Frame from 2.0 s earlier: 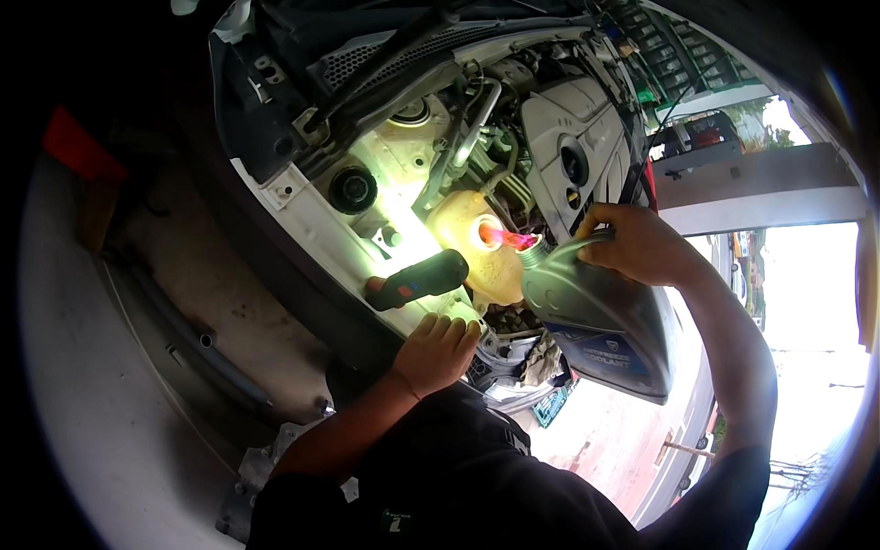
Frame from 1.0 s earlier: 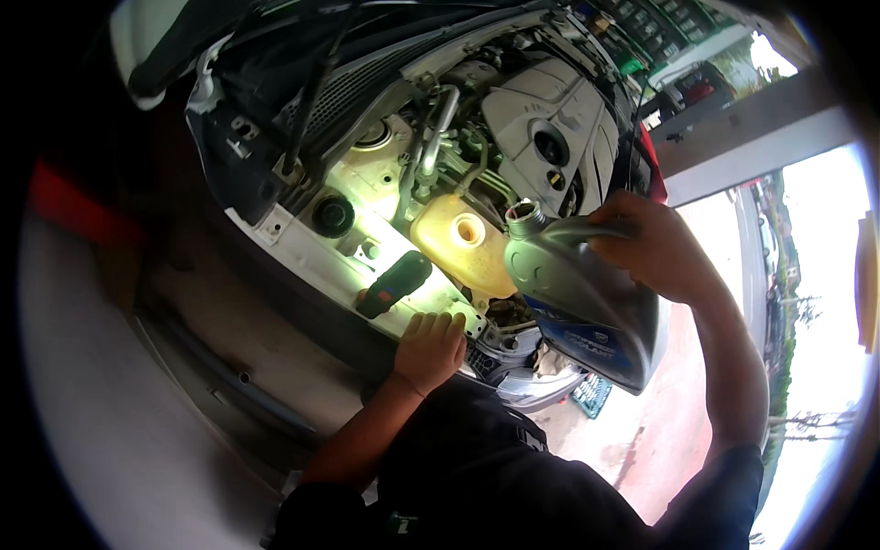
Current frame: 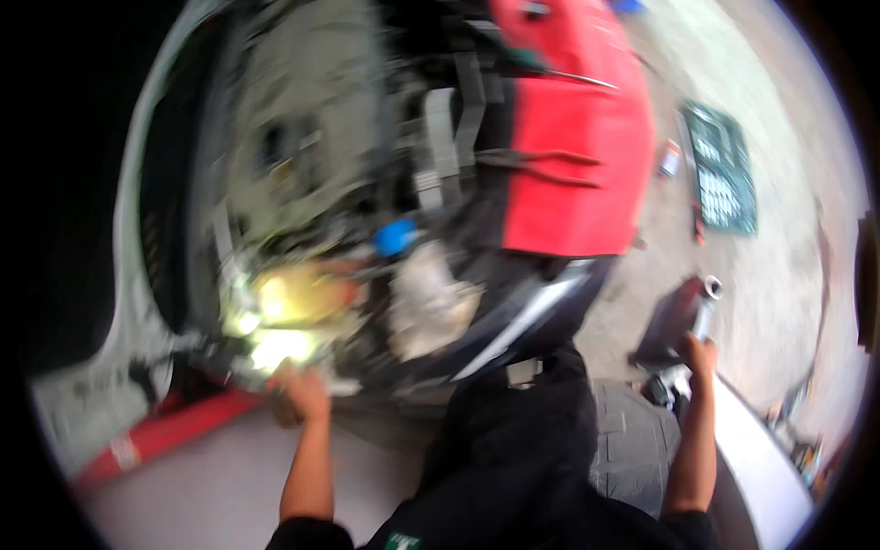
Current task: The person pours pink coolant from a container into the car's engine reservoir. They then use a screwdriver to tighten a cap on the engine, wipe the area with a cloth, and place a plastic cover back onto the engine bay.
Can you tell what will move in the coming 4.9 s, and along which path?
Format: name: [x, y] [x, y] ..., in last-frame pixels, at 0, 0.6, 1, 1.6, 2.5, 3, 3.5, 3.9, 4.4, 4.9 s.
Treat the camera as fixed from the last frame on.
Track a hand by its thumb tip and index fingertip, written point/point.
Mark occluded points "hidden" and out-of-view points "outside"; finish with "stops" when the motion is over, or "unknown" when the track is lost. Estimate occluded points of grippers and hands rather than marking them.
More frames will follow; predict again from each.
grey coolant jug: [677, 323] [633, 307] [638, 312] [638, 312] [638, 312] hidden hidden hidden hidden hidden
green air blow gun with metal nozzle: [529, 62] [529, 62] [529, 62] [529, 62] [529, 62] [475, 26] [284, 169] [315, 180] [325, 163] [313, 166]
black rubber coolant hose: [360, 272] [360, 272] [360, 272] [360, 272] [362, 290] [377, 257] [375, 264] [384, 246] [397, 240] [388, 240]
left hand: [306, 371]/[288, 362] [253, 400]/[242, 394] [295, 381]/[284, 373] [322, 380]/[309, 369] [369, 278]/[360, 271] [392, 250]/[396, 255] [384, 252]/[382, 253] [393, 243]/[397, 250] [407, 237]/[407, 246] [395, 233]/[399, 246]
right hand: [687, 335]/[686, 342] [625, 319]/[630, 330] [652, 326]/[656, 323] [396, 287]/[389, 266] [521, 60]/[537, 52] [459, 7]/[458, 24] [270, 139]/[278, 140] [294, 155]/[312, 155] [306, 142]/[321, 151] [293, 137]/[312, 152]

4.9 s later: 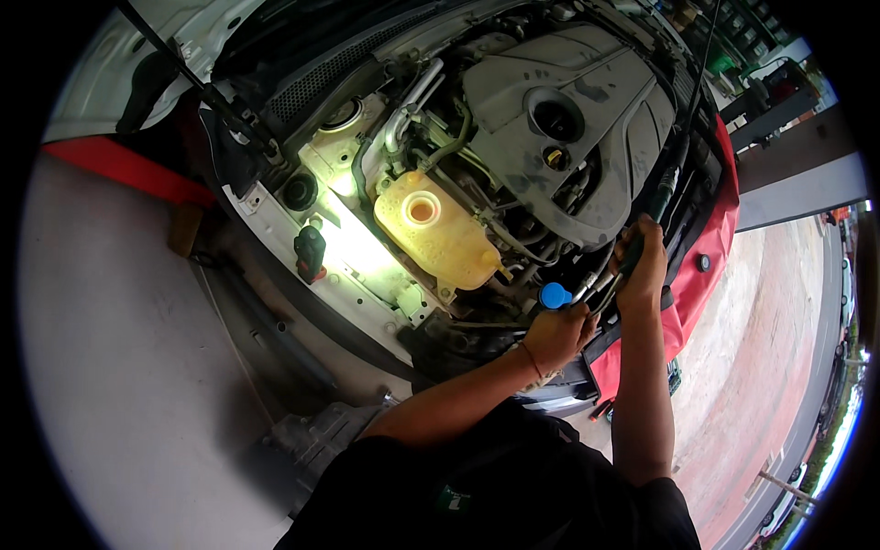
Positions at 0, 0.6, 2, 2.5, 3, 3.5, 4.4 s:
green air blow gun with metal nozzle: [635, 247] [633, 246] [624, 237] [621, 235] [618, 232] [669, 251] [664, 301]
black rubber coolant hose: [586, 315] [585, 315] [584, 304] [583, 303] [582, 302] [571, 303] [563, 312]
left hand: [596, 319]/[583, 322] [597, 315]/[580, 322] [588, 309]/[580, 314] [585, 308]/[578, 312] [585, 307]/[578, 311] [576, 307]/[573, 309] [567, 310]/[570, 308]
right hand: [648, 216]/[635, 230] [643, 218]/[633, 214] [634, 205]/[624, 212] [632, 201]/[623, 217] [627, 197]/[618, 215] [672, 226]/[656, 226] [657, 311]/[657, 312]

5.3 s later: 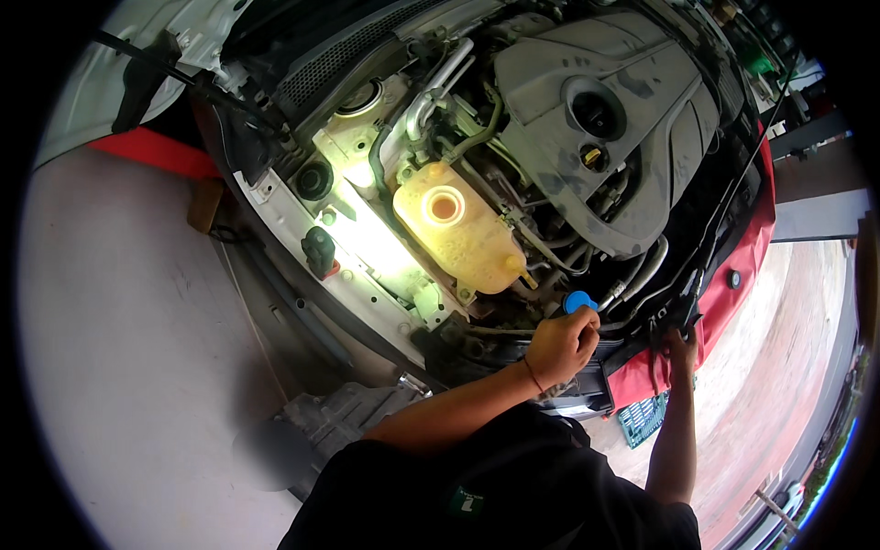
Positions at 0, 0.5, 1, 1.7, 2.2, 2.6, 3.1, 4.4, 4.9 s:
black rubber coolant hose: [586, 327] [586, 326] [584, 326] [532, 314] [529, 314] [549, 338] [550, 334] [493, 311] hidden
left hand: [592, 326]/[592, 325] [593, 327]/[593, 325] [591, 327]/[591, 326] [548, 318]/[544, 298] [541, 323]/[537, 299] [552, 350]/[548, 322] [555, 343]/[549, 317] [508, 314]/[491, 288] [503, 260]/[493, 240]
right hand: [673, 327]/[683, 320] [673, 327]/[684, 319] [674, 325]/[684, 319] [683, 323]/[699, 313] [684, 385]/[698, 381] [577, 483]/[585, 477] [557, 481]/[561, 474] [525, 471]/[523, 467] [531, 477]/[525, 474]

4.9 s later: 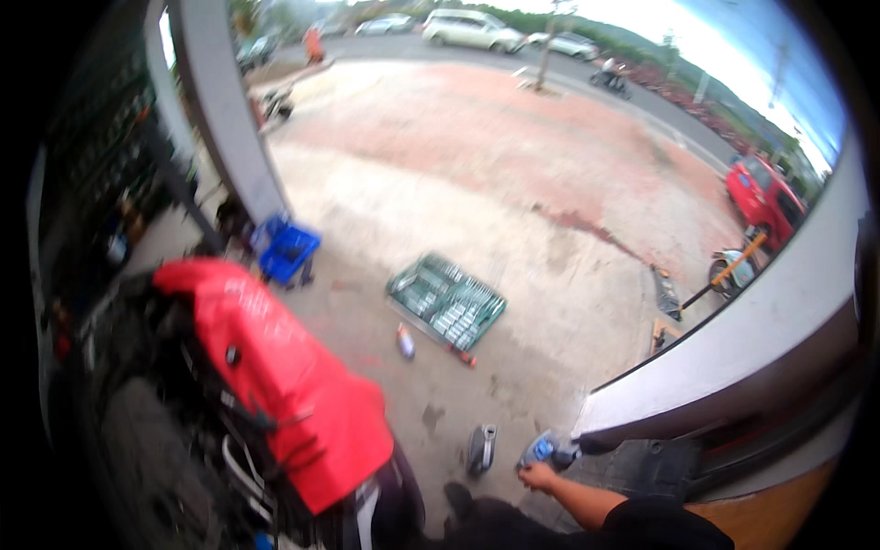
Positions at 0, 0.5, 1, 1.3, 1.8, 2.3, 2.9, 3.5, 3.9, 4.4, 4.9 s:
grey coolant jug: [481, 450] [481, 450] [481, 450] [481, 450] [484, 445] [481, 458] [300, 510] outside stops
left hand: outside [275, 522]/[266, 520] [278, 524]/[272, 526] outside outside outside outside outside stops
right hand: [520, 474]/[521, 477] [528, 505]/[529, 511] [495, 481]/[496, 485] [490, 486]/[505, 481] [491, 466]/[499, 466] [509, 452]/[514, 441] outside/[284, 518] outside outside outside outside

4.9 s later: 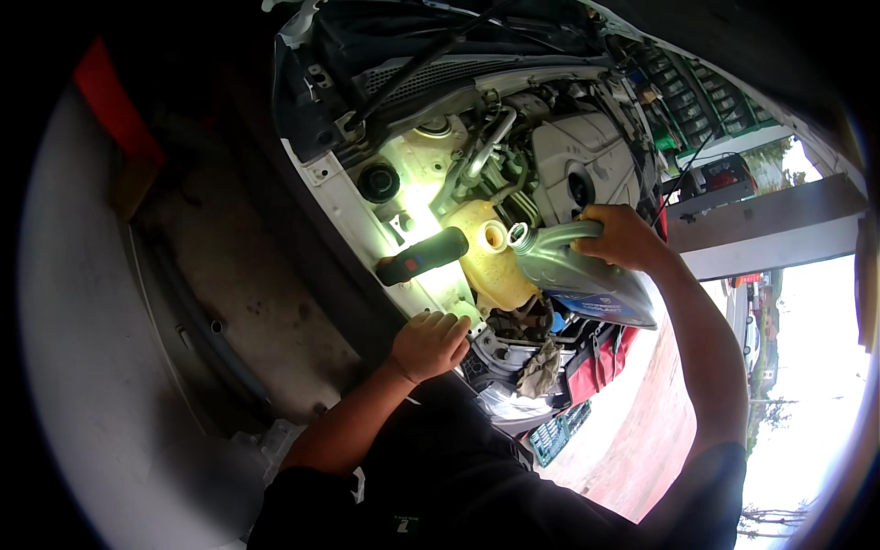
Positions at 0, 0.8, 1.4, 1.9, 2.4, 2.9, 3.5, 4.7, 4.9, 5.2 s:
grey coolant jug: [584, 274] [587, 273] [593, 274] [598, 273] [602, 274] [603, 273] [603, 269] stops

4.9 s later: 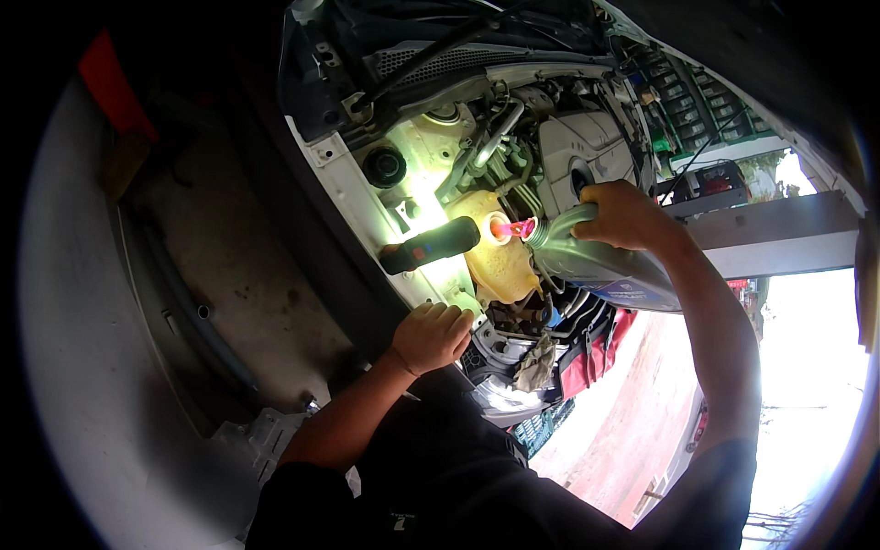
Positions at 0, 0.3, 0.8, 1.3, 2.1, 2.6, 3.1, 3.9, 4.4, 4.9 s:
grey coolant jug: [605, 264] [604, 264] [599, 260] [592, 253] [632, 215] [593, 221] [594, 226] [605, 265] [603, 470] [467, 459]
left hand: [465, 328]/[469, 316] [466, 329]/[469, 317] [468, 330]/[469, 317] [469, 330]/[470, 318] [473, 328]/[471, 320] [476, 329]/[471, 323] [473, 327]/[469, 322] [450, 319]/[456, 311] [395, 279]/[400, 258] [377, 415]/[373, 393]
right hand: [580, 236]/[595, 220] [579, 235]/[593, 219] [572, 232]/[584, 212] [555, 229]/[567, 209] [520, 233]/[529, 216] [525, 265]/[526, 255] [529, 303]/[526, 286] [601, 319]/[625, 287] [610, 510]/[603, 508] [456, 463]/[452, 469]

